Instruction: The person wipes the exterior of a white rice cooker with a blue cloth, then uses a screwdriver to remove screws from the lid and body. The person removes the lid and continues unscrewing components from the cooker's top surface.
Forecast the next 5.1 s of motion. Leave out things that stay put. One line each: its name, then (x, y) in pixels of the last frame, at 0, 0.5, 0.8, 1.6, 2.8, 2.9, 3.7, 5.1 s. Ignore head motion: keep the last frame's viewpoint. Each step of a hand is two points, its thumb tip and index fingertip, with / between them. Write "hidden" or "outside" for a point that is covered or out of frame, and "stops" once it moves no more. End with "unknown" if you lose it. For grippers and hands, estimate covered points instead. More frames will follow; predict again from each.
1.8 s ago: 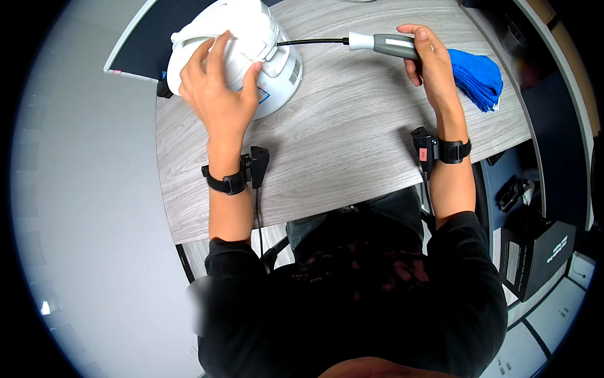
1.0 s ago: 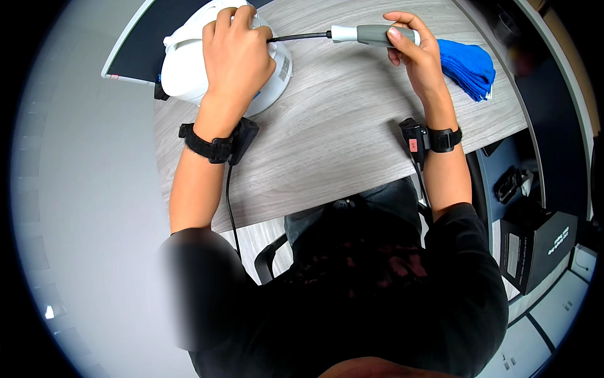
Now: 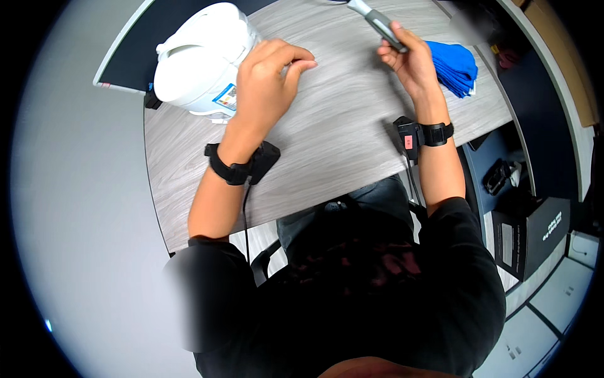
white rice cooker body: (217, 74) (217, 74) (217, 74) (217, 74) (243, 73) (245, 73) (253, 73) (253, 73)
white rice cooker lid: (196, 52) (196, 52) (196, 52) (196, 52) (194, 54) (195, 53) (225, 47) (225, 47)
gray-handled screwdriver: (373, 19) (412, 45) (414, 36) (401, 39) (347, 47) (348, 47) (333, 48) (333, 48)
white plastic hinge cover: (253, 64) (253, 64) (253, 64) (253, 64) (253, 64) (253, 64) (253, 64) (255, 81)
small metal screw: (314, 62) (396, 74) (411, 83) hidden hidden hidden (405, 86) (405, 86)
left hand: (311, 61)/(308, 59) (387, 81)/(390, 80) (406, 84)/(406, 81) (406, 96)/(407, 82) (240, 84)/(208, 64) (237, 83)/(208, 64) (211, 76)/(200, 69) (241, 94)/(235, 88)
right hand: (395, 24)/(388, 34) (417, 52)/(411, 57) (415, 33)/(412, 41) (405, 41)/(399, 50) (351, 47)/(360, 48) (349, 45)/(356, 45) (282, 71)/(276, 59) (278, 72)/(277, 65)

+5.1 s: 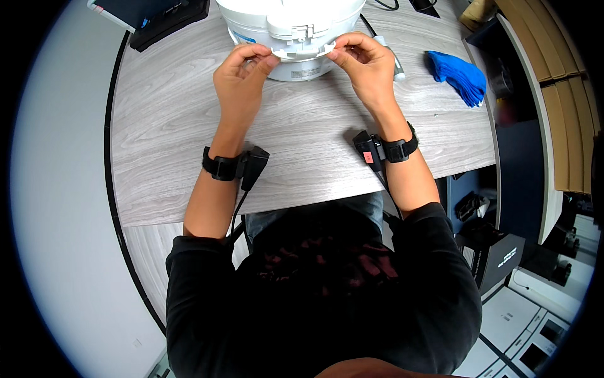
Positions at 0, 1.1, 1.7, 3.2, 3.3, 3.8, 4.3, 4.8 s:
white rice cooker body: (294, 43) (294, 43) (294, 43) (298, 48) (300, 47) (299, 47) (309, 53) (311, 58)
white rice cooker lid: (291, 9) (291, 9) (291, 9) (290, 8) (292, 7) (292, 4) (307, 10) (307, 16)
white plastic hinge cover: (302, 52) (415, 78) (413, 69) (425, 78) stops
left hand: (275, 59)/(270, 49) (395, 113)/(392, 85) (369, 114)/(365, 89) (291, 43)/outside (289, 43)/(270, 0) (289, 43)/(268, 2) (300, 57)/(278, 10) (300, 56)/(279, 11)
right hand: (325, 52)/(328, 45) (418, 87)/(422, 82) (416, 82)/(418, 76) (314, 40)/outside (319, 40)/outside (388, 74)/(408, 59) (387, 70)/(404, 50) (338, 67)/(340, 48)

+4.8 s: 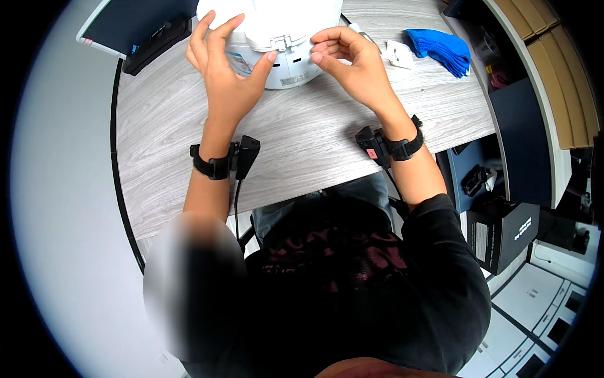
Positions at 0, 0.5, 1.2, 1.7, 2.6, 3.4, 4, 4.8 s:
white rice cooker body: (285, 55) (284, 56) (284, 50) (276, 49) (273, 60) stops
left hand: (274, 55)/(245, 18) (272, 53)/(246, 17) (280, 53)/(224, 11) (262, 51)/(214, 11) (256, 56)/(209, 19) stops
right hand: (311, 58)/(310, 40) (303, 52)/(297, 43) (334, 12)/outside (317, 19)/outside (312, 31)/outside (311, 30)/outside (319, 25)/outside (322, 21)/outside

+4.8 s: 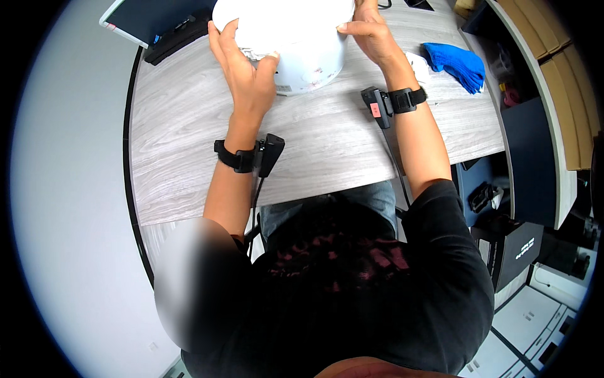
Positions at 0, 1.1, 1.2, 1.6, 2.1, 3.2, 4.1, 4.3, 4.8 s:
white rice cooker lid: (283, 19) (288, 17) (287, 18) (288, 20) (288, 15) outside (433, 26) (343, 15) (148, 95)
left hand: (275, 56)/(237, 18) (266, 56)/(235, 16) (265, 56)/(235, 16) (261, 57)/(231, 11) (263, 49)/(226, 13) (235, 24)/outside (392, 10)/outside outside (105, 118)/(125, 121)
right hand: (342, 30)/outside (347, 30)/outside (349, 32)/outside (355, 21)/outside (358, 15)/outside outside (475, 39)/(477, 30) outside (178, 32)/outside

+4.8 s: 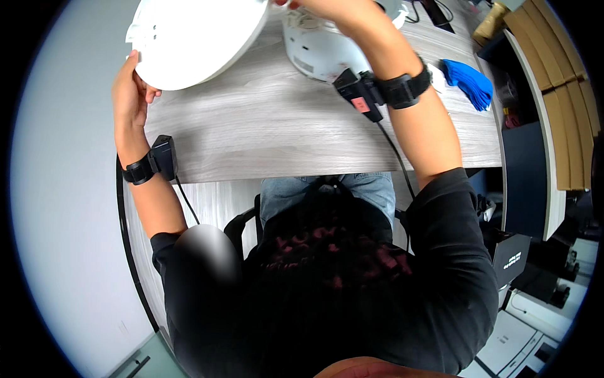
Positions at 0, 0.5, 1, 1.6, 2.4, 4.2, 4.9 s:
white rice cooker lid: (196, 36) (192, 69) (193, 69) (197, 60) stops
gray-handled screwdriver: (410, 61) (410, 61) (410, 61) (410, 61) (406, 56) outside outside
left hand: (137, 51)/(156, 60) (158, 96)/(172, 105) (161, 95)/(176, 103) (213, 91)/(223, 92) (366, 79)/(366, 65) (362, 4)/outside (364, 9)/(367, 5)
right hand: outside (228, 63)/(237, 44) (223, 67)/(233, 45) (298, 103)/(287, 87) (404, 70)/(415, 57) outside outside

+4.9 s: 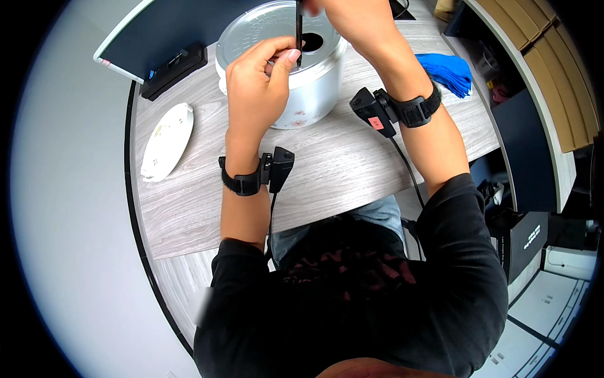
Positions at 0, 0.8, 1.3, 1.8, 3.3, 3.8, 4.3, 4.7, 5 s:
gray-handled screwdriver: (299, 14) (295, 17) (294, 20) (295, 19) (293, 19) (290, 22) (294, 19) (293, 20) (292, 25)
left hand: (294, 51)/(297, 44) (296, 53)/(299, 44) (296, 48)/(304, 46) (302, 51)/(298, 48) (304, 52)/(303, 44) (304, 52)/(294, 49) (304, 56)/(297, 50) (301, 67)/(301, 43) (297, 68)/(301, 42)

